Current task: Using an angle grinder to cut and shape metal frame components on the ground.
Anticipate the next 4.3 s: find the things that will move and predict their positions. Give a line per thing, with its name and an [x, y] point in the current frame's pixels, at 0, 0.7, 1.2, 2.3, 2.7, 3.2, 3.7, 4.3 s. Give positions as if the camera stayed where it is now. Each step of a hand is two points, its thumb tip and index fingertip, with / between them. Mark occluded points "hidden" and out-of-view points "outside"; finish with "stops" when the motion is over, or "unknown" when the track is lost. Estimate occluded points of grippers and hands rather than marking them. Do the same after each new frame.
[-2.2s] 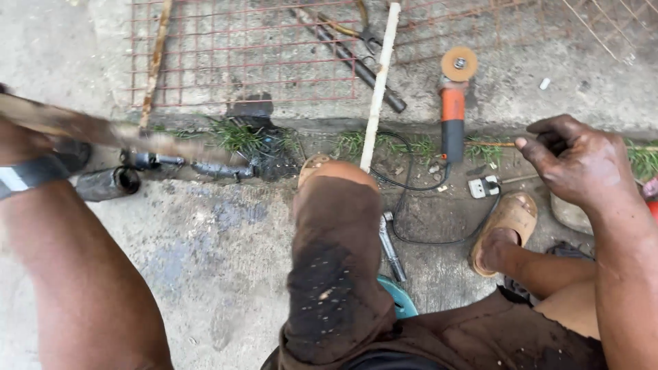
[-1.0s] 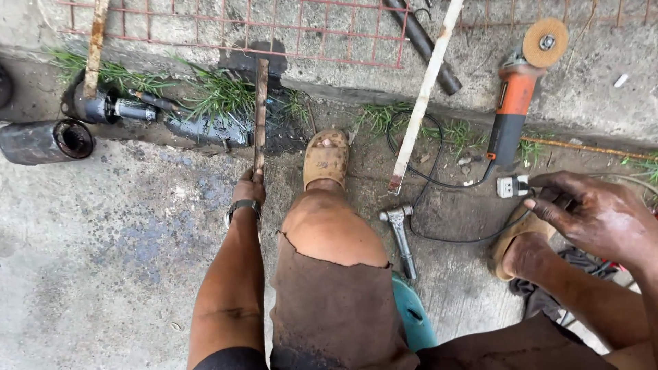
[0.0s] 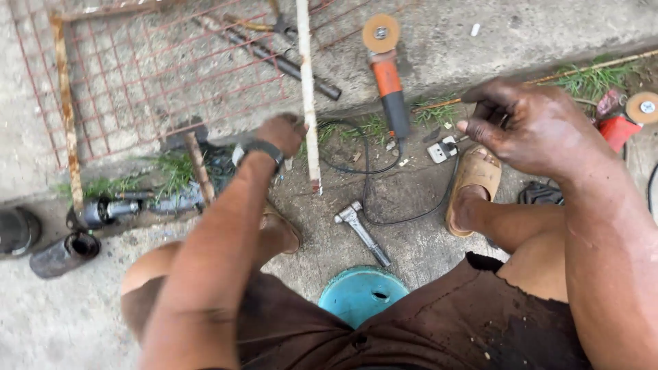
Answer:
U-shaped rusty metal frame: [154, 6] outside outside outside [138, 12] [124, 29] outside [6, 114]
left hand: [302, 128]/[291, 123] [319, 143]/[310, 151] [310, 169]/[294, 159] [232, 146]/[262, 149] [103, 37]/[168, 62] [117, 26]/[98, 29] outside outside
right hand: [469, 130]/[473, 101] [466, 157]/[465, 128] [436, 143]/[430, 116] [331, 132]/[342, 142] [321, 169]/[328, 173] [333, 175]/[329, 176] [284, 199]/[280, 168] [272, 192]/[255, 157]

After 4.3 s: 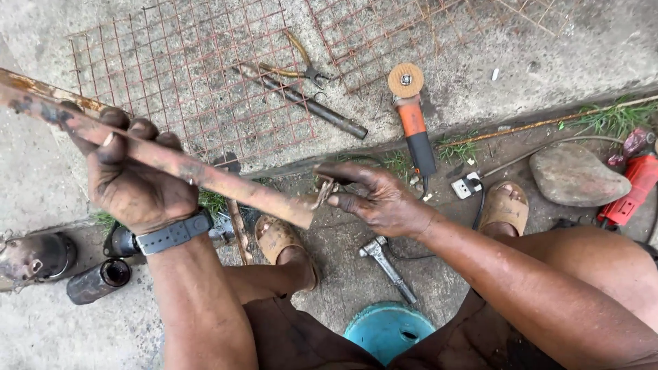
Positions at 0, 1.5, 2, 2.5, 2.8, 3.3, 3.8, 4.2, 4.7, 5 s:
U-shaped rusty metal frame: [113, 139] [161, 188] [187, 107] [146, 216] [141, 212] [222, 104] [201, 70] [242, 98] [227, 136] [230, 152]
left hand: [111, 137]/[71, 113] [91, 232]/[82, 157] [97, 70]/[120, 69] [52, 210]/[72, 192] [40, 188]/[48, 142] [77, 85]/[111, 74] [188, 72]/[160, 45] [293, 87]/[291, 93] [288, 112]/[281, 113] [265, 128]/[258, 133]
right hand: [331, 204]/[318, 173] [380, 180]/[377, 163] [464, 151]/[467, 121] [454, 170]/[453, 141] [433, 170]/[431, 140] [385, 168]/[386, 139] [414, 158]/[429, 165] [446, 120]/[457, 130] [432, 155]/[440, 164] [422, 149]/[430, 159]

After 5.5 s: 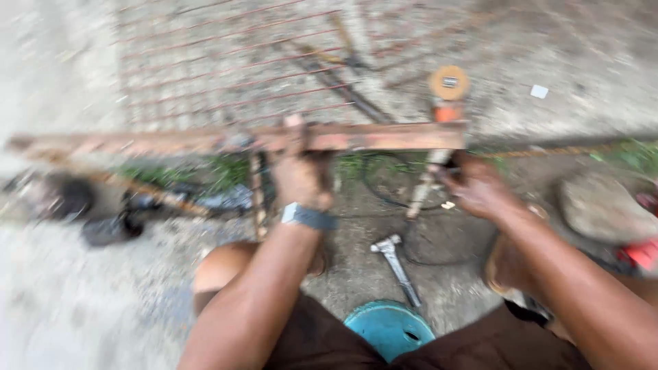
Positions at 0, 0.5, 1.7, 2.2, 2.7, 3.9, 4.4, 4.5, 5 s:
U-shaped rusty metal frame: [239, 139] [257, 118] [229, 178] [194, 179] [218, 179] [220, 236] [229, 207] [239, 199] [274, 155]
left hand: [291, 117]/[293, 119] [296, 105]/[308, 121] [84, 169]/[86, 123] [129, 156]/[146, 126] [154, 135]/[185, 106] [146, 158]/[159, 152] [121, 137]/[121, 128] [127, 129]/[128, 119] [172, 114]/[181, 113]
right hand: [436, 171]/[447, 172] [454, 137]/[457, 122] [519, 219]/[512, 205] [416, 316]/[418, 290] [409, 338]/[378, 322] [403, 317]/[383, 277] [430, 289]/[408, 264] [444, 293]/[425, 261] [472, 245]/[471, 218]

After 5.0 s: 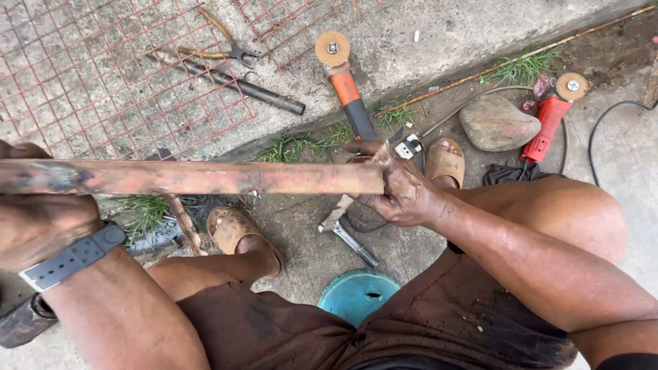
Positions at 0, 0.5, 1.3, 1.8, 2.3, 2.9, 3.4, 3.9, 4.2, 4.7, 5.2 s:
U-shaped rusty metal frame: [113, 177] [102, 185] [118, 173] [99, 145] outside outside [248, 1] [228, 46] [224, 58] [208, 64] [215, 64]
left hand: outside outside [18, 167]/[11, 169] outside outside outside [257, 128]/[265, 135] [216, 195]/[204, 186] [215, 182]/[204, 172] [153, 172]/[175, 174] [168, 131]/[169, 151]
right hand: [358, 197]/[348, 171] [344, 161]/[338, 118] [378, 119]/[352, 99] [420, 139]/[410, 109] [347, 146]/[341, 161] [320, 124]/[316, 138] [323, 103]/[315, 117] [272, 148]/[270, 156] [268, 146]/[270, 154] [238, 122]/[240, 127] [247, 104]/[242, 95]

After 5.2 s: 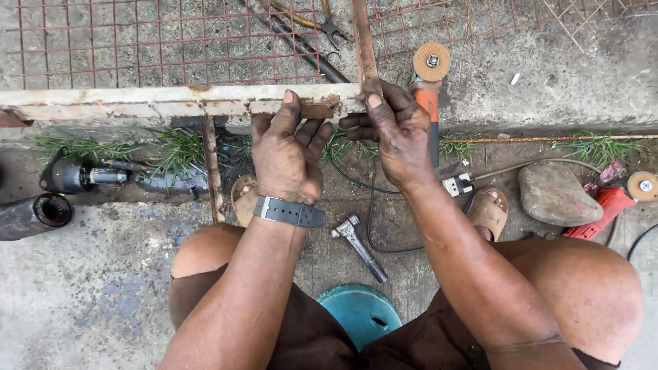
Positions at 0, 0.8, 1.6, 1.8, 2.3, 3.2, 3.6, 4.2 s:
U-shaped rusty metal frame: [364, 46] [364, 45] [381, 39] [399, 29] [414, 23] [432, 17] [430, 27] [425, 41]
orange and black angle grinder: [428, 103] [424, 98] [476, 71] [633, 59] outside outside outside outside
left hand: [290, 95]/[275, 114] [316, 123]/[309, 131] [335, 122]/[322, 130] [347, 104]/[339, 108] [361, 96]/[343, 97] [367, 100]/[343, 95] [365, 106]/[338, 105] [361, 111]/[342, 116]
right hand: [374, 98]/[368, 86] [414, 132]/[438, 123] [455, 117]/[465, 112] [585, 132]/[591, 114] [657, 233]/[635, 189] outside/[637, 202] [654, 254]/[625, 207] [652, 245]/[625, 202]

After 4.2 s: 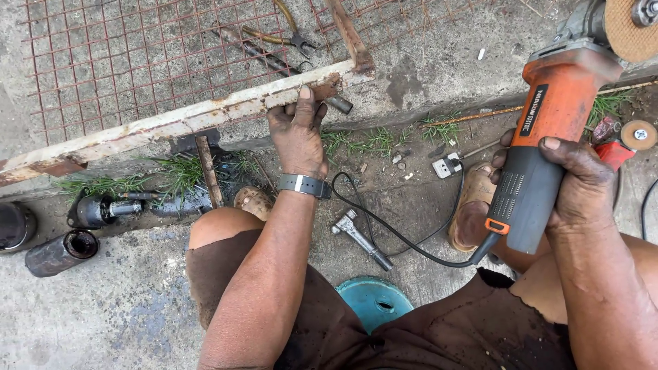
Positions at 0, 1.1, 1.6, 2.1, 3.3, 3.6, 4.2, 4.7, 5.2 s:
U-shaped rusty metal frame: [347, 29] [199, 59] [152, 65] [212, 109] [323, 67] [324, 103] stops
orange and black angle grinder: [557, 118] [537, 127] [546, 112] [530, 120] [476, 114] [458, 119] [417, 149] [375, 193] [363, 199]
left hand: [301, 95]/[292, 105] [249, 56]/[270, 54] [258, 42]/[278, 38] [294, 87]/[309, 82] [299, 146]/[309, 151] [334, 153]/[333, 153] [419, 234]/[397, 212] [367, 261]/[359, 221] [365, 272]/[369, 237]
right hand: [550, 150]/[533, 123] [532, 155]/[517, 126] [561, 136]/[545, 103] [535, 115]/[528, 73] [473, 133]/[471, 117] [452, 130]/[454, 111] [407, 161]/[410, 157] [371, 196]/[362, 204] [359, 200]/[354, 207]

